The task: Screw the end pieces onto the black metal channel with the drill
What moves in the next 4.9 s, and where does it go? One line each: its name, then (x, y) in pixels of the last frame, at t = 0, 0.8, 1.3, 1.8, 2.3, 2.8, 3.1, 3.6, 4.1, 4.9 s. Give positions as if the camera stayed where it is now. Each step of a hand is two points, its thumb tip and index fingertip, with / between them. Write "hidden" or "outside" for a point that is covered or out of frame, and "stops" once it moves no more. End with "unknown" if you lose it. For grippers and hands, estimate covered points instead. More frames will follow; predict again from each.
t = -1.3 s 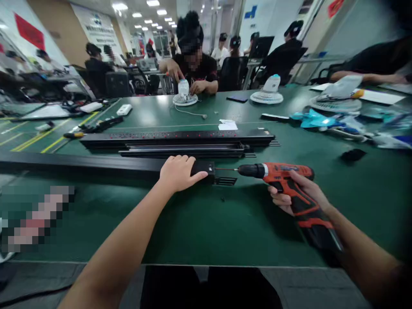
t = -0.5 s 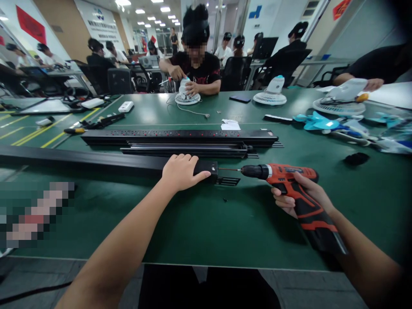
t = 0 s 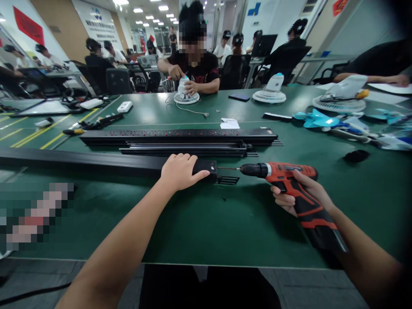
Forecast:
left hand: (208, 171)/(195, 162) (193, 159)/(190, 161) (189, 161)/(194, 159) (195, 162)/(195, 162) stops
right hand: (294, 171)/(279, 187) (294, 171)/(276, 185) (294, 172)/(278, 187) (294, 171)/(280, 184) (294, 172)/(279, 187) (296, 172)/(274, 187) (296, 173)/(278, 188) (295, 180)/(281, 190) stops

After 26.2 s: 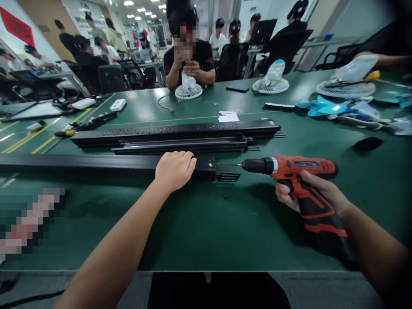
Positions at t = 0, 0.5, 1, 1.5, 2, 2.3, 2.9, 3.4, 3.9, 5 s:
right hand: (300, 174)/(279, 178) (300, 174)/(282, 180) (300, 173)/(282, 180) (301, 172)/(286, 184) (300, 171)/(284, 183) (301, 171)/(284, 181) (300, 171)/(283, 180) (300, 171)/(282, 179) (299, 172)/(281, 179) (300, 171)/(285, 182)

